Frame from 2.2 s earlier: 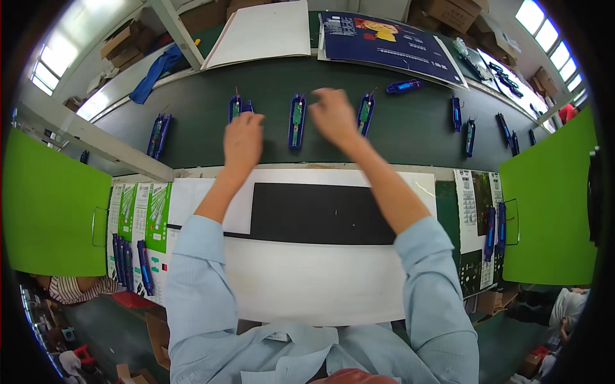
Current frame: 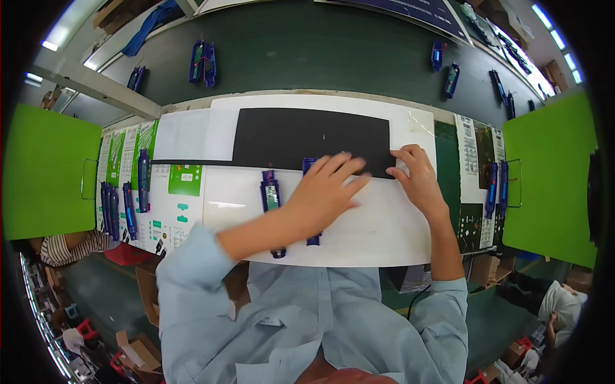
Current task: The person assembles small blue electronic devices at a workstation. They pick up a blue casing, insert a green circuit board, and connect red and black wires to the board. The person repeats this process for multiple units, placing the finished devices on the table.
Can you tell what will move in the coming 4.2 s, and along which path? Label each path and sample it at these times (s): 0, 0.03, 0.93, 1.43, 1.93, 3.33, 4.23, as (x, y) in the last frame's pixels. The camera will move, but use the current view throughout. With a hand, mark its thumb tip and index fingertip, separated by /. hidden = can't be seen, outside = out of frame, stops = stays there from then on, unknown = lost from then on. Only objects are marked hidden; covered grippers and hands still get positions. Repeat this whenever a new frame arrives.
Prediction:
blue casing with battery: (311, 202) (311, 202) (313, 196) (314, 195) (313, 203) (283, 222) (279, 225)
left hand: (340, 212)/(348, 189) (356, 198)/(365, 171) (310, 254)/(321, 238) (307, 254)/(321, 236) (305, 257)/(322, 243) (279, 236)/(274, 225) (293, 257)/(284, 239)
right hand: (393, 172)/(397, 155) (391, 171)/(395, 154) (329, 207)/(330, 201) (319, 206)/(321, 195) (313, 194)/(313, 188) (281, 223)/(278, 219) (285, 220)/(287, 218)

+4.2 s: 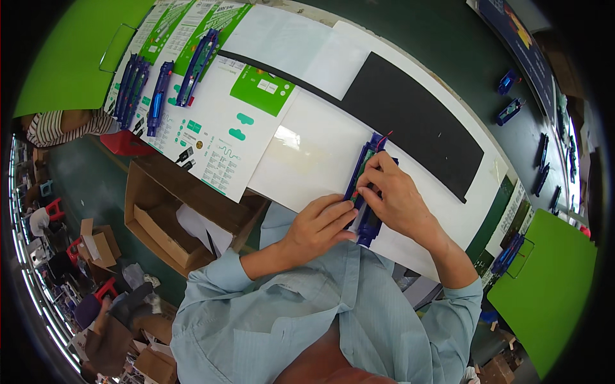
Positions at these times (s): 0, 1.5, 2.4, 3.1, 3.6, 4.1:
blue casing with green circuit board: (360, 180) (413, 140) (447, 25) stops
blue casing with battery: (376, 204) (454, 168) (460, 42) stops
blue casing with green circuit board: (508, 111) (508, 111) (502, 104) (397, 170) (392, 169) (392, 169)
blue casing with battery: (505, 82) (505, 82) (505, 60) (406, 202) (395, 198) (395, 198)
left hand: (348, 229)/(353, 210) (373, 190)/(383, 172) (474, 109)/(484, 107) (360, 213)/(364, 210) (448, 188)/(466, 174) (444, 187)/(463, 174)
right hand: (363, 190)/(365, 189) (405, 169)/(412, 131) (476, 54)/(484, 53) (378, 227)/(392, 206) (464, 193)/(466, 185) (471, 151)/(476, 144)

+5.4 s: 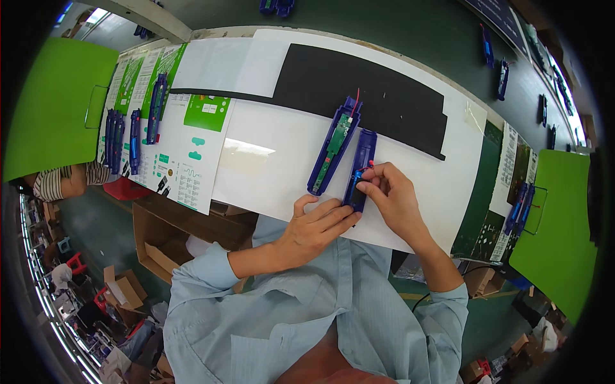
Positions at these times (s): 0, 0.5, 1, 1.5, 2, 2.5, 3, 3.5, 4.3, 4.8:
blue casing with green circuit board: (334, 147) (338, 138) (337, 137) (335, 142) (339, 152) (338, 172) (340, 173) (339, 169) (347, 154) outside
blue casing with battery: (360, 173) (353, 177) (354, 176) (349, 180) (346, 176) (347, 187) (349, 186) (345, 183) (364, 174) outside
left hand: (338, 227)/(355, 216) (347, 184)/(356, 170) (349, 181)/(349, 174) (327, 186)/(328, 167) (330, 175)/(332, 165) (324, 201)/(337, 187) (331, 226)/(330, 200) (334, 231)/(331, 203) (328, 224)/(325, 204) (360, 33)/(363, 26)
right hand: (363, 183)/(369, 174) (360, 175)/(361, 170) (353, 183)/(355, 177) (350, 182)/(351, 177) (343, 170)/(343, 162) (345, 178)/(348, 177) (345, 187)/(346, 181) (346, 191)/(346, 186) (358, 200)/(363, 164) (400, 12)/outside

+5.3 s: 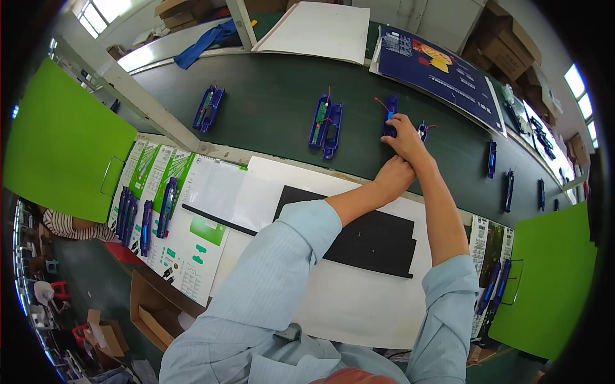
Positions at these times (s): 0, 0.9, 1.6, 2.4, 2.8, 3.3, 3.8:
blue casing with green circuit board: (419, 140) (306, 284) stops
blue casing with battery: (390, 117) (319, 298) (319, 298) (327, 293) (327, 293) (322, 299) (323, 299)
left hand: (408, 178)/(414, 170) (363, 289)/(374, 275) (396, 259)/(410, 239) (313, 335)/(323, 325) (314, 335)/(323, 325) (304, 311)/(307, 301) (303, 292)/(302, 288)
right hand: (386, 137)/(392, 123) (415, 248)/(417, 239) (416, 243)/(422, 238) (326, 304)/(330, 298) (323, 304)/(328, 298) (316, 290)/(318, 283) (312, 295)/(314, 288)

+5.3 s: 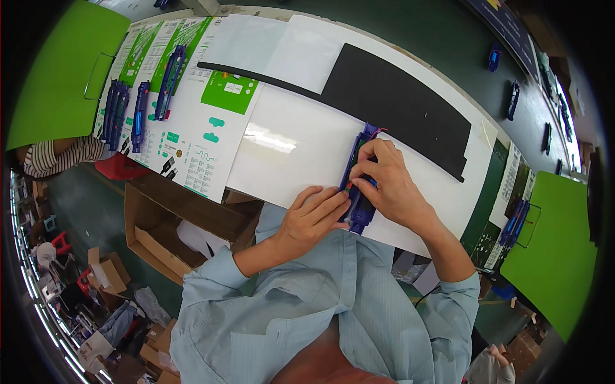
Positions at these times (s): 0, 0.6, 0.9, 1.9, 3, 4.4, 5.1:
blue casing with green circuit board: (356, 171) (355, 170) (354, 169) (353, 170) (356, 155) outside outside
blue casing with battery: (368, 192) (368, 192) (368, 191) (368, 188) (378, 175) outside outside
blue casing with green circuit board: (512, 100) (512, 100) (512, 100) (512, 100) (512, 100) (450, 101) (352, 174)
blue casing with battery: (493, 58) (493, 58) (493, 58) (493, 58) (493, 58) (452, 161) (376, 188)
left hand: (344, 227)/(346, 202) (342, 227)/(347, 202) (342, 227)/(346, 203) (342, 227)/(344, 203) (342, 216)/(351, 196) (412, 138)/(418, 132) (442, 165)/(460, 141)
right hand: (357, 183)/(360, 180) (358, 183)/(360, 182) (358, 184)/(358, 181) (357, 187)/(356, 182) (379, 203)/(384, 159) (412, 204)/(431, 190) (458, 161)/(464, 150)

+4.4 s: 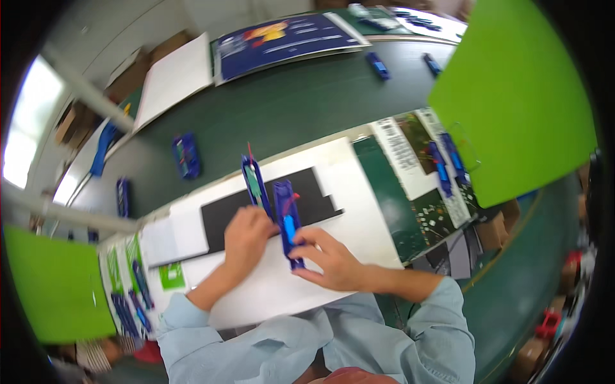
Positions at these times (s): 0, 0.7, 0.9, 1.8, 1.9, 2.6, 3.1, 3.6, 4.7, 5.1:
blue casing with green circuit board: (257, 190) (257, 282) (257, 282) (257, 282) (257, 282) (257, 282) (257, 282) (260, 285) (262, 285) (264, 281)
blue casing with battery: (289, 225) (282, 277) (282, 277) (281, 267) (282, 266) (282, 268) (279, 277) (277, 281) stops
left hand: (272, 228)/(268, 224) (325, 212)/(319, 184) (330, 211)/(324, 184) (302, 313)/(296, 299) (302, 314)/(296, 299) (307, 307)/(295, 288) (277, 292)/(273, 280) (261, 275)/(261, 270) (271, 298)/(266, 293) (289, 311)/(276, 300)
right hand: (294, 274)/(293, 256) (335, 195)/(330, 184) (338, 192)/(339, 183) (290, 272)/(288, 267) (290, 272)/(288, 267) (294, 260)/(287, 241) (275, 264)/(270, 251) (273, 273)/(265, 257) (270, 290)/(264, 287) (271, 287)/(270, 285)

